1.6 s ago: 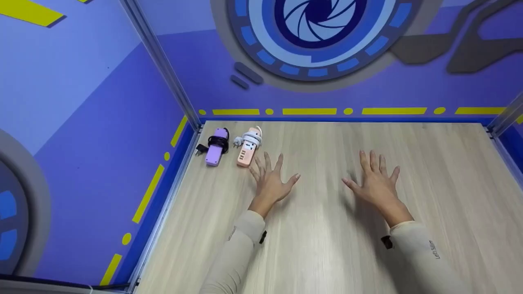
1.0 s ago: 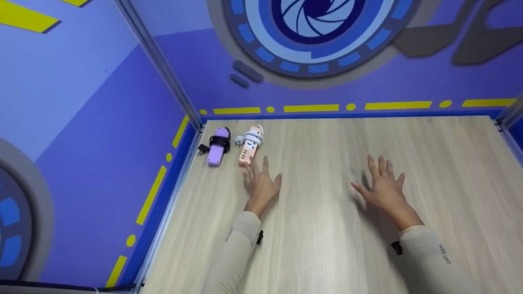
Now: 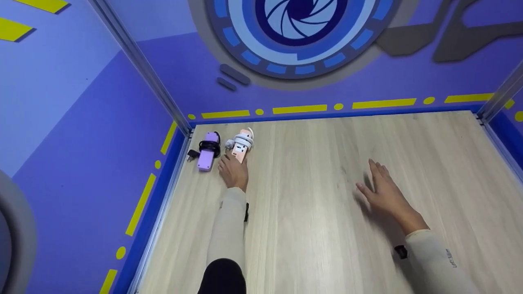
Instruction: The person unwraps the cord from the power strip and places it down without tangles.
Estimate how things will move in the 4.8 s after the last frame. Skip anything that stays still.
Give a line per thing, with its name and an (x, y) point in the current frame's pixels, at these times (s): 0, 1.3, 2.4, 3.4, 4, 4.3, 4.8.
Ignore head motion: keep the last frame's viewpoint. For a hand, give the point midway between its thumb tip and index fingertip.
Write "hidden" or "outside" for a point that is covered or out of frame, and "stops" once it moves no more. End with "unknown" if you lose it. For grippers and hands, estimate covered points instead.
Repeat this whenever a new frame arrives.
pink power strip with white cord: (241, 146) (250, 149) (302, 164) (308, 167) (303, 166) (298, 163) (297, 163)
left hand: (240, 158) (252, 161) (300, 175) (306, 177) (303, 177) (299, 175) (298, 174)
right hand: (366, 175) (358, 176) (327, 177) (328, 175) (349, 163) (359, 170) (360, 183)

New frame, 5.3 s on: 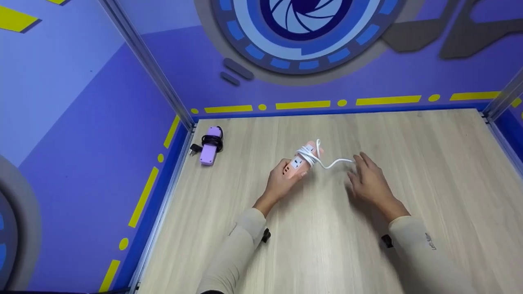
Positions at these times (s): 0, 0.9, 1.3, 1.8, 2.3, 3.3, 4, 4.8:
pink power strip with white cord: (302, 160) (307, 160) (303, 160) (294, 155) (293, 155) (297, 162) (300, 167) (293, 159)
left hand: (303, 171) (308, 171) (304, 170) (296, 166) (294, 166) (299, 173) (301, 176) (294, 169)
right hand: (354, 168) (327, 168) (336, 155) (347, 162) (346, 171) (321, 172) (326, 164) (352, 172)

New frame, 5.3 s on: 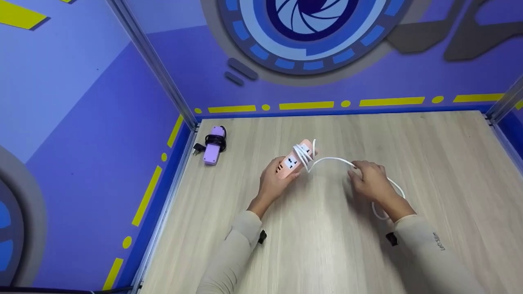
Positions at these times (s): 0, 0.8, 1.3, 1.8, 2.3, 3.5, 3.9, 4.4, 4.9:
pink power strip with white cord: (296, 158) (303, 161) (304, 161) (306, 165) (299, 161) (306, 158) (303, 155) (306, 160) (305, 164)
right hand: (353, 170) (322, 178) (326, 172) (334, 163) (347, 170) (330, 166) (320, 172) (327, 169) (341, 161)

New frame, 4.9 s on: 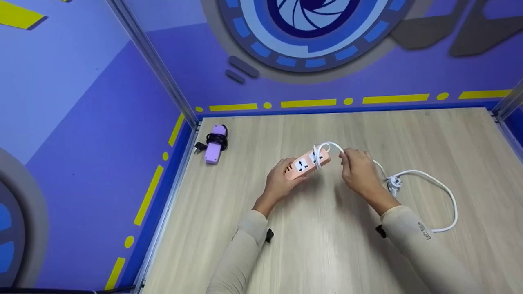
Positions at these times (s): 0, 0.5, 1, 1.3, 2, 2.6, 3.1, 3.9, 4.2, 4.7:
pink power strip with white cord: (307, 163) (292, 156) (303, 159) (308, 159) (307, 158) (306, 162) (291, 157) (286, 159) (276, 156) (278, 153)
left hand: (306, 172) (293, 166) (303, 168) (308, 168) (306, 168) (304, 171) (291, 167) (282, 168) (274, 164) (270, 158)
right hand: (344, 160) (354, 183) (352, 184) (338, 169) (331, 173) (334, 173) (350, 166) (377, 166) (384, 156) (387, 138)

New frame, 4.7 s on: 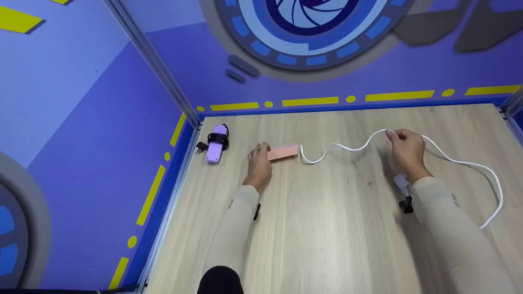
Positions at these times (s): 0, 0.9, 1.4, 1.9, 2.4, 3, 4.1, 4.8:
pink power strip with white cord: (279, 153) (279, 147) (276, 148) (276, 148) (276, 148) (276, 148) (268, 142) (265, 137)
left hand: (271, 157) (277, 155) (300, 166) (382, 176) (403, 196) (354, 184) (280, 161) (279, 156)
right hand: (390, 137) (394, 145) (412, 161) (409, 160) (411, 159) (411, 170) (440, 172) (446, 157)

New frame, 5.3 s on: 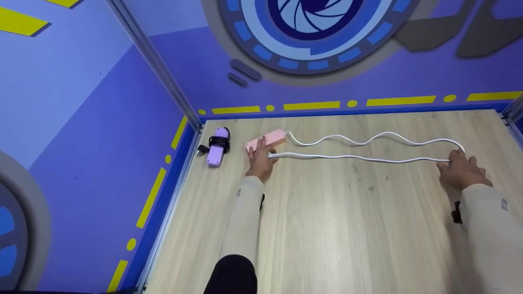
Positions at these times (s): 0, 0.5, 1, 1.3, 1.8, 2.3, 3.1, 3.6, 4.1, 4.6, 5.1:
purple power strip with black cord: (218, 147) (218, 147) (218, 147) (218, 147) (218, 147) (217, 147) (209, 149) (234, 145) (285, 148) (306, 149) (312, 151)
left hand: (280, 159) (282, 164) (277, 181) (262, 181) (222, 164) (218, 158) (214, 160) (235, 156) (282, 160) (303, 160) (308, 164)
right hand: (445, 163) (422, 143) (380, 164) (378, 167) (387, 173) (396, 172) (390, 173) (384, 175) (369, 177) (340, 176) (322, 178)

